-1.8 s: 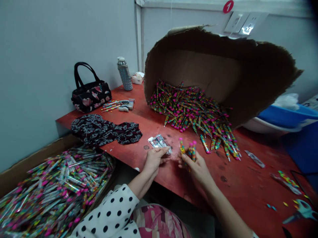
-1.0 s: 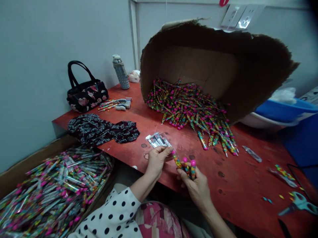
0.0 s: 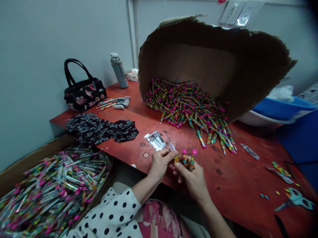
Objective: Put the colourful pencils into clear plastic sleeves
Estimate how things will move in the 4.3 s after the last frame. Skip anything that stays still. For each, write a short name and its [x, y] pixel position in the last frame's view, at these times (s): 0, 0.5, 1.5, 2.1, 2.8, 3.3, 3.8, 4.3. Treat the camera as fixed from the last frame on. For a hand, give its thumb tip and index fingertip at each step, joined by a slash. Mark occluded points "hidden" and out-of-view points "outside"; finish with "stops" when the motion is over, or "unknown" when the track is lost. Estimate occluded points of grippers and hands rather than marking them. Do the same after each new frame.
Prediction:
bunch of colourful pencils: [189, 161] [187, 159] [197, 142] [178, 135] [180, 136] [185, 164] [186, 164] [187, 161]
colourful pencil with pink cap: [175, 157] [169, 153] hidden hidden hidden hidden hidden hidden
colourful pencil with pink cap: hidden hidden hidden hidden [174, 137] [175, 159] [176, 159] [172, 156]
clear plastic sleeve: hidden hidden [162, 145] [166, 147] [170, 149] [166, 147] [170, 149] [168, 147]
left hand: [177, 152]/[175, 158] [172, 154]/[173, 158] [163, 140]/[161, 141] [166, 149]/[168, 144] [171, 150]/[174, 150] [166, 142]/[165, 144] [172, 147]/[171, 149] [172, 151]/[171, 153]
right hand: [177, 163]/[177, 159] [173, 162]/[175, 161] [197, 143]/[193, 139] [169, 142]/[173, 142] [170, 142]/[175, 142] [176, 166]/[177, 163] [175, 165]/[176, 162] [174, 166]/[178, 164]

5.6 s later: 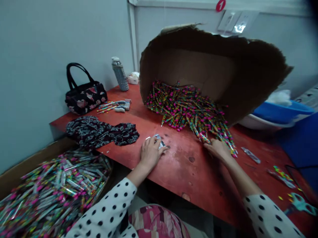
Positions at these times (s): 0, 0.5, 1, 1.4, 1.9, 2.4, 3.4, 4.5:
bunch of colourful pencils: [205, 140] [178, 140] [182, 140] [181, 140] [181, 142] [184, 140] [190, 160] [201, 153]
colourful pencil with pink cap: hidden hidden hidden hidden hidden [179, 139] [176, 155] [113, 145]
clear plastic sleeve: [162, 145] [165, 149] [171, 145] [168, 148] [172, 154] [172, 147] [170, 145] [112, 145]
left hand: [166, 147]/[163, 141] [169, 153]/[172, 148] [169, 151]/[171, 152] [170, 149]/[169, 143] [170, 145]/[171, 145] [174, 152]/[175, 154] [177, 151]/[175, 155] [108, 150]/[128, 145]
right hand: [205, 144]/[208, 147] [171, 144]/[173, 148] [174, 143]/[177, 144] [171, 144]/[174, 144] [172, 147]/[175, 143] [177, 142]/[179, 144] [178, 162]/[181, 161] [192, 153]/[192, 156]

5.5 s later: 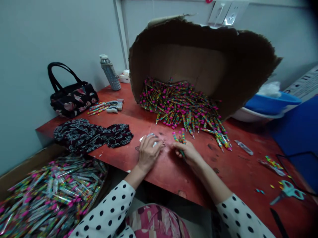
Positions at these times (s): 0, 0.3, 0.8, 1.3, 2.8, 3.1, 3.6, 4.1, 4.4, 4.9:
bunch of colourful pencils: [181, 140] [178, 139] [180, 155] [179, 161] [183, 154] [181, 154] [175, 139] [177, 141] [180, 147] [168, 152]
colourful pencil with pink cap: hidden [174, 136] [175, 153] [171, 160] [83, 158] hidden hidden hidden hidden hidden
clear plastic sleeve: [157, 143] [169, 151] [162, 150] [165, 149] [82, 158] hidden hidden hidden hidden hidden
clear plastic sleeve: hidden hidden hidden hidden hidden [158, 150] [161, 148] [163, 147] [164, 150] [148, 152]
left hand: [161, 147]/[165, 144] [167, 153]/[169, 147] [163, 146]/[162, 149] [168, 146]/[165, 149] [93, 166]/[113, 147] [159, 146]/[157, 141] [163, 154]/[165, 147] [165, 150]/[166, 152] [165, 150]/[165, 152] [146, 144]/[146, 148]
right hand: [172, 145]/[174, 146] [169, 143]/[172, 146] [171, 160]/[174, 158] [167, 168]/[171, 166] [172, 156]/[175, 159] [170, 156]/[173, 160] [164, 143]/[168, 145] [169, 143]/[170, 146] [172, 150]/[172, 152] [163, 155]/[162, 157]

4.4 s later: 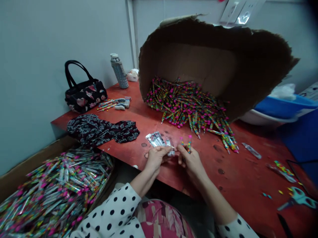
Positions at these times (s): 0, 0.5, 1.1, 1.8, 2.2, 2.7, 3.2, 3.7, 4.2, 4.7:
bunch of colourful pencils: [186, 145] [174, 150] [174, 157] [181, 154] [175, 152] [171, 146] [175, 148] [178, 161] [174, 164] [176, 160]
colourful pencil with pink cap: hidden [170, 148] [169, 155] [168, 150] [157, 146] hidden hidden hidden hidden hidden
clear plastic sleeve: [170, 147] [155, 148] [163, 148] [166, 147] [157, 146] hidden hidden hidden hidden hidden
left hand: [172, 148]/[170, 150] [153, 141]/[153, 145] [163, 143]/[162, 145] [166, 148]/[165, 149] [163, 152]/[162, 153] [149, 149]/[152, 149] [168, 149]/[171, 152] [167, 144]/[166, 147] [167, 143]/[167, 146] [171, 148]/[170, 150]
right hand: [178, 148]/[177, 150] [169, 152]/[168, 154] [168, 160]/[167, 159] [170, 159]/[171, 158] [162, 159]/[167, 157] [172, 150]/[173, 149] [171, 150]/[171, 154] [180, 165]/[175, 163] [177, 169]/[173, 164] [177, 165]/[176, 159]

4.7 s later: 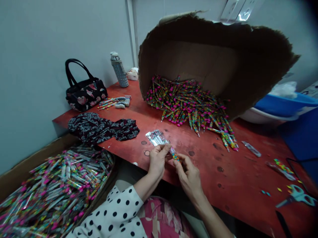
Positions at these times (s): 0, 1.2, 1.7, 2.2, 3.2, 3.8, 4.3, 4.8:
bunch of colourful pencils: hidden hidden [172, 119] [193, 100] [183, 137] [177, 135] [179, 133] [181, 159]
clear plastic sleeve: hidden hidden hidden hidden [161, 144] [163, 140] [168, 143] [164, 146]
left hand: [171, 145]/[169, 148] [64, 165]/[78, 162] [102, 160]/[108, 161] [107, 160]/[114, 161] [162, 141]/[161, 141] [167, 144]/[170, 141] [170, 145]/[170, 149] [164, 139]/[163, 142]
right hand: [177, 162]/[175, 156] [187, 119]/[180, 117] [176, 118]/[169, 116] [185, 103]/[184, 104] [174, 143]/[176, 144] [169, 139]/[170, 140] [170, 139]/[172, 139] [172, 165]/[174, 159]

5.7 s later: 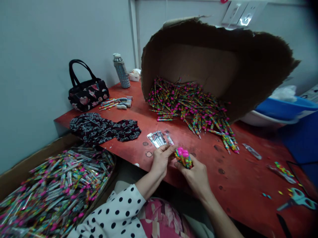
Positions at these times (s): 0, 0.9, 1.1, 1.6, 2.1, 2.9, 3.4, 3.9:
bunch of colourful pencils: [185, 159] [186, 154] [185, 155] [183, 143] [182, 139] [183, 135] [187, 144] [184, 158]
colourful pencil with pink cap: [175, 151] [104, 149] hidden hidden hidden hidden hidden hidden
clear plastic sleeve: [170, 141] [101, 149] hidden hidden hidden hidden hidden hidden
clear plastic sleeve: hidden hidden [159, 145] [168, 143] [171, 141] [174, 151] [167, 148] [169, 146]
left hand: [176, 146]/[175, 149] [110, 155]/[130, 148] [155, 145]/[155, 139] [169, 146]/[173, 143] [170, 148]/[170, 145] [172, 149]/[172, 145] [168, 144]/[168, 147] [169, 141]/[168, 145]
right hand: [176, 162]/[178, 158] [174, 157]/[176, 154] [175, 157]/[177, 155] [176, 144]/[177, 147] [174, 141]/[176, 143] [175, 140]/[178, 140] [177, 149]/[179, 149] [173, 165]/[176, 161]

